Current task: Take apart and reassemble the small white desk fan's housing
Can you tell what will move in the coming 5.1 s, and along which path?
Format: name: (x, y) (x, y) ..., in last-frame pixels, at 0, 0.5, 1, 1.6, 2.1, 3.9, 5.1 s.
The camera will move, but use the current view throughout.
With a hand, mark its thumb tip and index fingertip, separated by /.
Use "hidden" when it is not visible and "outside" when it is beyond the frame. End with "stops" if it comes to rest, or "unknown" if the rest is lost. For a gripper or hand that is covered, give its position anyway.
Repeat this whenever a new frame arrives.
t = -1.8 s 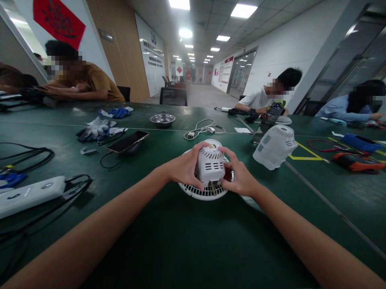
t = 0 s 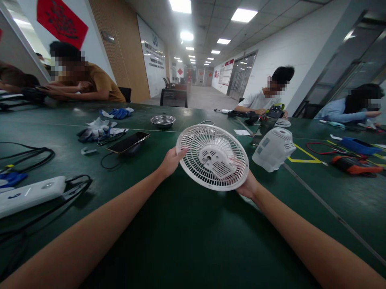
white round fan grille with motor: (212, 158) (209, 162) (209, 163) (199, 158) stops
white vented motor cover: (220, 163) (222, 166) (233, 160) (243, 156) (244, 157) hidden hidden
left hand: (186, 148)/(191, 149) (193, 156)/(191, 155) (194, 155)/(189, 158) (187, 153)/(184, 152) stops
right hand: (229, 159)/(223, 156) (224, 161)/(215, 165) unknown

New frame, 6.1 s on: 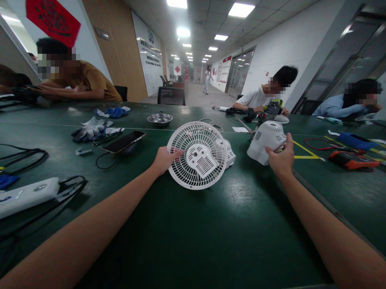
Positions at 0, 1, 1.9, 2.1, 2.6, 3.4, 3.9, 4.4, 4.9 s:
white round fan grille with motor: (197, 156) (198, 156) (202, 167) (199, 170) (199, 172) (198, 172) (196, 175) (196, 175) (197, 181)
white vented motor cover: (229, 154) (229, 154) (229, 154) (229, 154) (228, 151) (232, 146) (203, 154) (206, 154) (210, 154)
left hand: (183, 152)/(182, 151) (184, 151)/(181, 151) (175, 142)/(187, 152) (182, 152)/(189, 154) (185, 152)/(187, 153) (185, 152)/(187, 153) (186, 151)/(187, 153) (186, 151)/(187, 154) (201, 171)/(204, 150)
right hand: (267, 147)/(287, 134) (225, 156)/(226, 149) (218, 166)/(229, 147) (212, 172)/(220, 150) (230, 158)/(239, 142) (247, 145)/(233, 147) (214, 169)/(217, 144) (214, 171)/(220, 142) (216, 171)/(221, 141)

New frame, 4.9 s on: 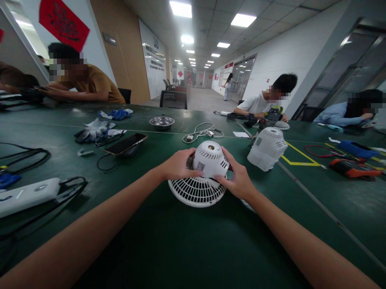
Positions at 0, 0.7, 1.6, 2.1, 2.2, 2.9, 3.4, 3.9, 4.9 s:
white round fan grille with motor: (197, 185) (196, 193) (197, 191) (202, 192) (203, 193) (203, 193) (203, 194) (203, 195) (202, 181)
white vented motor cover: (210, 161) (210, 167) (210, 167) (211, 167) (211, 167) (210, 168) (210, 169) (211, 170) (217, 161)
left hand: (201, 176)/(204, 154) (199, 181)/(206, 161) (199, 178)/(206, 155) (205, 191)/(207, 143) (205, 191)/(208, 145) (205, 189)/(208, 151) (198, 196)/(208, 152) (204, 194)/(207, 152) (187, 155)/(190, 155)
right hand: (216, 176)/(222, 147) (216, 180)/(220, 149) (216, 182)/(221, 149) (218, 187)/(220, 152) (219, 187)/(220, 152) (220, 188)/(217, 154) (219, 189)/(217, 156) (216, 189)/(217, 154) (219, 178)/(227, 147)

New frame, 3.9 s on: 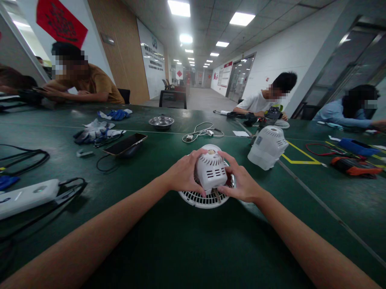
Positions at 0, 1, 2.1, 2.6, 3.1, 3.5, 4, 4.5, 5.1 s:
white round fan grille with motor: (204, 194) (203, 180) (204, 167) (201, 166) stops
white vented motor cover: (211, 169) (217, 160) (217, 171) (243, 153) (244, 158) (244, 158) (242, 162) hidden hidden
stack of nested white motor covers: (268, 148) (268, 148) (268, 148) (268, 148) (268, 148) (272, 144) (256, 141) (276, 143) (277, 145)
left hand: (204, 193)/(207, 151) (187, 154)/(191, 154) (190, 157)/(189, 159) (188, 158)/(185, 159) stops
right hand: (217, 188)/(217, 153) (220, 177)/(227, 146) (219, 167)/(210, 162) (239, 162)/(249, 144) (268, 152)/(291, 140) (260, 155)/(277, 150) (248, 152)/(264, 145) (267, 151)/(286, 145) (277, 146)/(293, 141)

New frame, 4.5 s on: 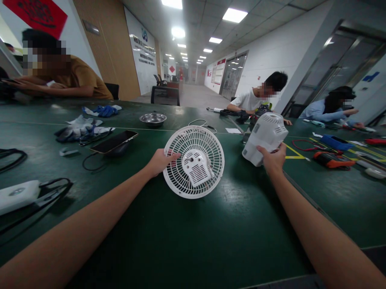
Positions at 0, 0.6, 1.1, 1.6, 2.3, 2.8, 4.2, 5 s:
white vented motor cover: hidden hidden hidden (261, 129) (224, 153) stops
stack of nested white motor covers: (265, 139) (265, 141) (268, 141) (254, 155) (254, 155) hidden (259, 143) (259, 143)
left hand: (180, 155)/(179, 156) (180, 155)/(179, 156) (180, 155)/(179, 156) (180, 155)/(178, 157) (180, 155)/(178, 157) (180, 155)/(178, 156) (177, 150)/(176, 156) (167, 142)/(180, 153)
right hand: (257, 147)/(274, 141) (266, 142)/(280, 138) (269, 141)/(286, 135) (252, 145)/(277, 131) (224, 161)/(231, 155) unknown

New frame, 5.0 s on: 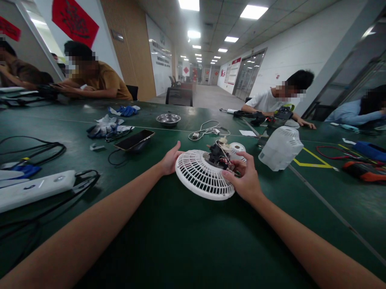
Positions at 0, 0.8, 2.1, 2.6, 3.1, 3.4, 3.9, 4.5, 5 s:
white round fan grille with motor: (207, 172) (202, 175) (201, 175) (201, 177) (200, 178) (200, 178) (200, 180) (199, 185) (199, 185)
white vented motor cover: (238, 152) (235, 156) (233, 153) (222, 155) (211, 160) (210, 162) (210, 163) stops
left hand: (182, 143)/(194, 154) (191, 153)/(192, 151) (191, 153)/(192, 151) (191, 153)/(192, 151) (192, 153)/(192, 150) (192, 153)/(192, 150) (194, 161)/(202, 152) (201, 174)/(207, 157) (201, 172)/(206, 156)
right hand: (223, 172)/(236, 153) (235, 166)/(245, 148) (236, 161)/(240, 148) (224, 170)/(241, 145) (216, 172)/(228, 146) (216, 173)/(224, 147) (217, 173)/(225, 148) (218, 176)/(225, 149) (218, 178)/(225, 148)

